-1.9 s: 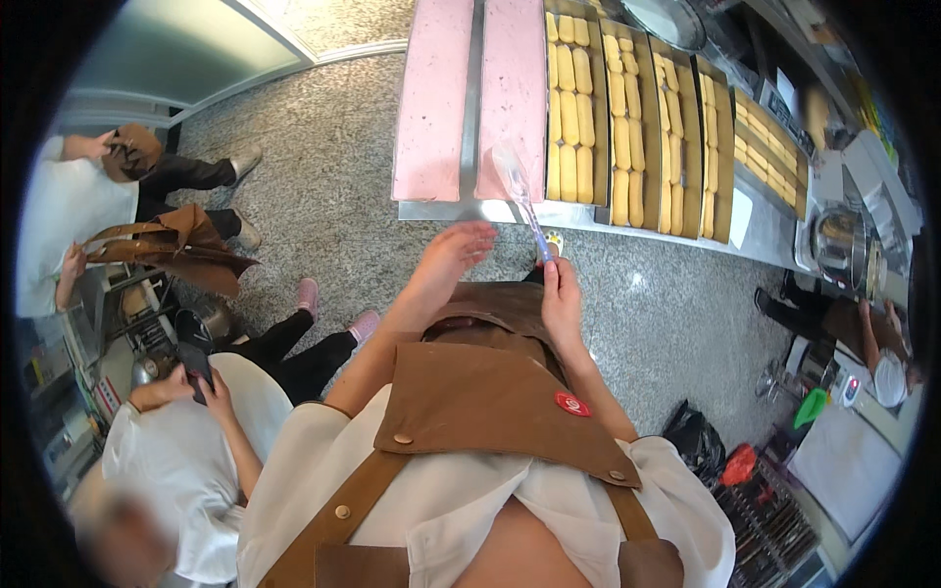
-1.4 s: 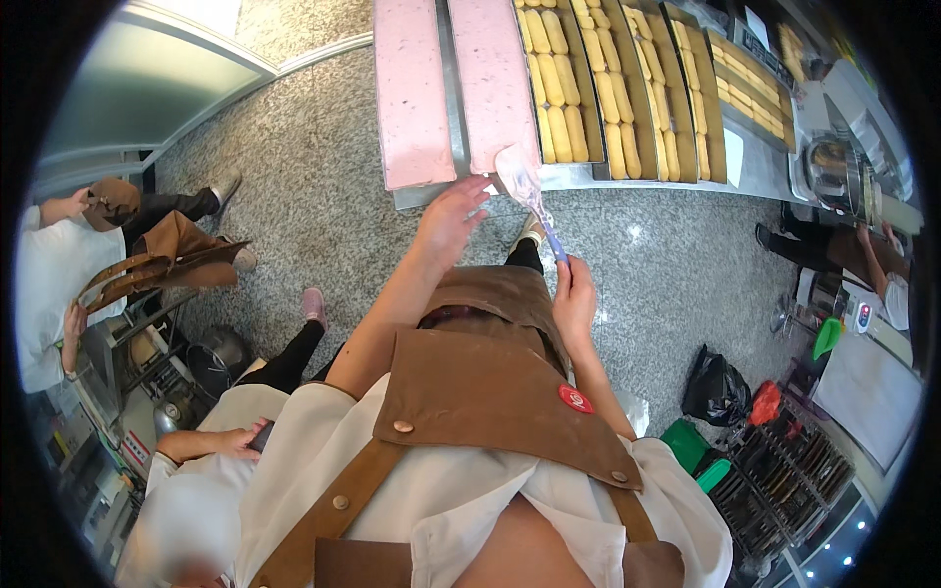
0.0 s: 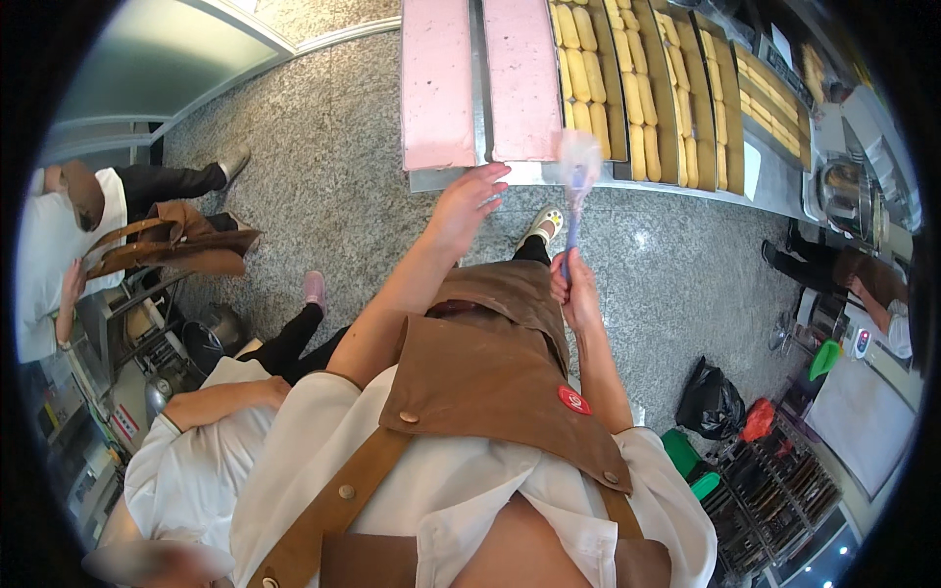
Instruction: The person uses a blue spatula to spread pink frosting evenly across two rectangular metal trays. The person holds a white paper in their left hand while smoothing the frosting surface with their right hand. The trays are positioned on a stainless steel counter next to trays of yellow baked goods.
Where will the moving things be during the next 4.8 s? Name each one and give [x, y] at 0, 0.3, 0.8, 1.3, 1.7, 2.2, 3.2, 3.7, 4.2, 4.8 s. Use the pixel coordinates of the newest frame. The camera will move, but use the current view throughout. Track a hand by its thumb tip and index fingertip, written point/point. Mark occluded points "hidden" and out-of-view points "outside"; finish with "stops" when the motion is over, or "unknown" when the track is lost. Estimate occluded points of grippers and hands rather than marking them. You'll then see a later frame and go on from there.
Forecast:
blue-handled spatula: [575, 206] [535, 158] [553, 219] [589, 214] [578, 197] [565, 203] [581, 233] [599, 190] [592, 201] [592, 218]
left hand: [488, 183]/[502, 168] [490, 182]/[500, 168] [488, 183]/[500, 168] [489, 182]/[501, 167] [491, 182]/[502, 167] [490, 182]/[503, 167] [487, 186]/[499, 169] [520, 200]/[499, 154] [510, 207]/[498, 148] [487, 209]/[484, 153]
right hand: [573, 245]/[554, 264] [546, 201]/[536, 210] [559, 258]/[556, 264] [598, 269]/[606, 267] [603, 263]/[612, 247] [577, 268]/[588, 248] [592, 296]/[600, 273] [616, 264]/[617, 247] [610, 274]/[612, 259] [604, 285]/[606, 269]

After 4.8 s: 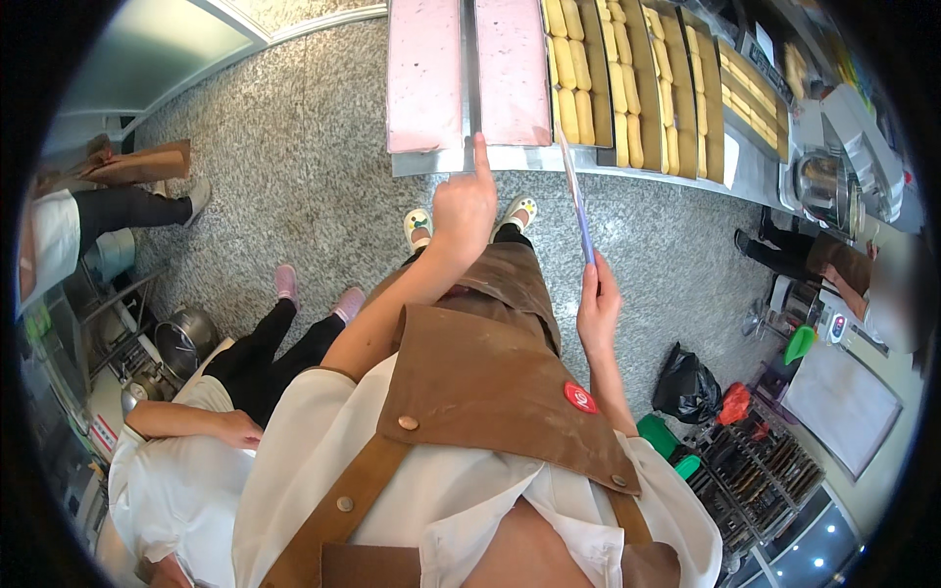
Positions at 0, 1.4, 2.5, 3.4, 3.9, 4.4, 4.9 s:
blue-handled spatula: [578, 203] [549, 200] [552, 198] [554, 195] [545, 190] [552, 199] [542, 202]
left hand: [472, 194]/[471, 137] [427, 183]/[469, 144] [399, 189]/[443, 169] [377, 175]/[370, 131] [419, 144]/[368, 121] [420, 158]/[381, 111] [403, 183]/[399, 142]
right hand: [592, 269]/[592, 254] [572, 256]/[579, 236] [577, 256]/[581, 236] [574, 253]/[581, 234] [570, 250]/[575, 230] [571, 258]/[577, 239] [563, 259]/[570, 242]

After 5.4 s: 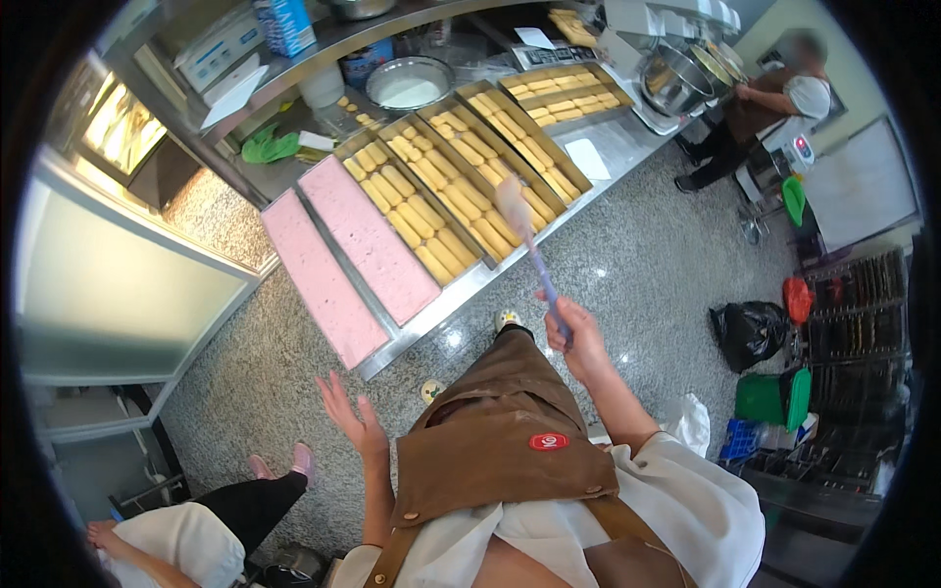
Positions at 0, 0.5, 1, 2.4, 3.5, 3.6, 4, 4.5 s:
blue-handled spatula: [537, 262] [616, 166] [599, 122] [356, 198] [390, 242] [394, 248] [418, 277] [448, 314]
left hand: [363, 395]/[334, 372] [477, 226]/[455, 211] [535, 186]/[511, 172] [314, 417]/[308, 402] [318, 423]/[314, 408] [319, 423]/[315, 408] [336, 432]/[332, 416] [377, 451]/[371, 435]
right hand: [561, 300]/[540, 297] [635, 204]/[621, 197] [624, 155]/[624, 138] [379, 216]/[384, 207] [422, 270]/[428, 258] [429, 278]/[434, 266] [453, 309]/[453, 293] [483, 346]/[480, 328]

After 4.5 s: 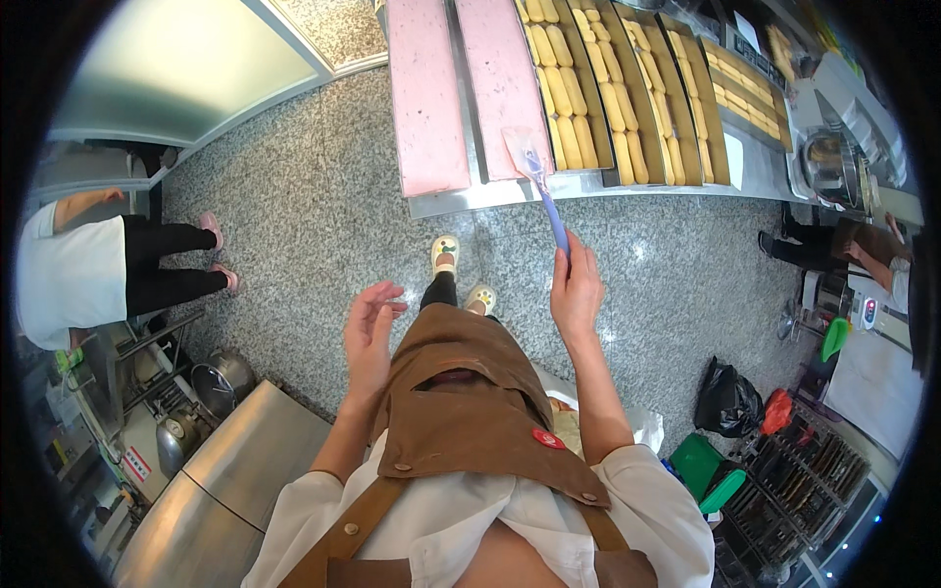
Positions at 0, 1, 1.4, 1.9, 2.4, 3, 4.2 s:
blue-handled spatula: [547, 198] [612, 268] [714, 263] [755, 203] [737, 165] [746, 160] [746, 160]
green cloth: outside outside outside outside outside outside [376, 215]
left hand: [387, 305]/[389, 283] [410, 308]/[414, 286] [430, 240]/[441, 222] [498, 182]/[503, 171] [565, 139]/[562, 125] outside [361, 232]/[366, 207]
right hand: [562, 252]/[569, 232] [623, 335]/[613, 322] [696, 315]/[678, 291] [743, 217]/[732, 217] [731, 162]/[747, 175] [753, 236]/[767, 233] [401, 258]/[383, 218]

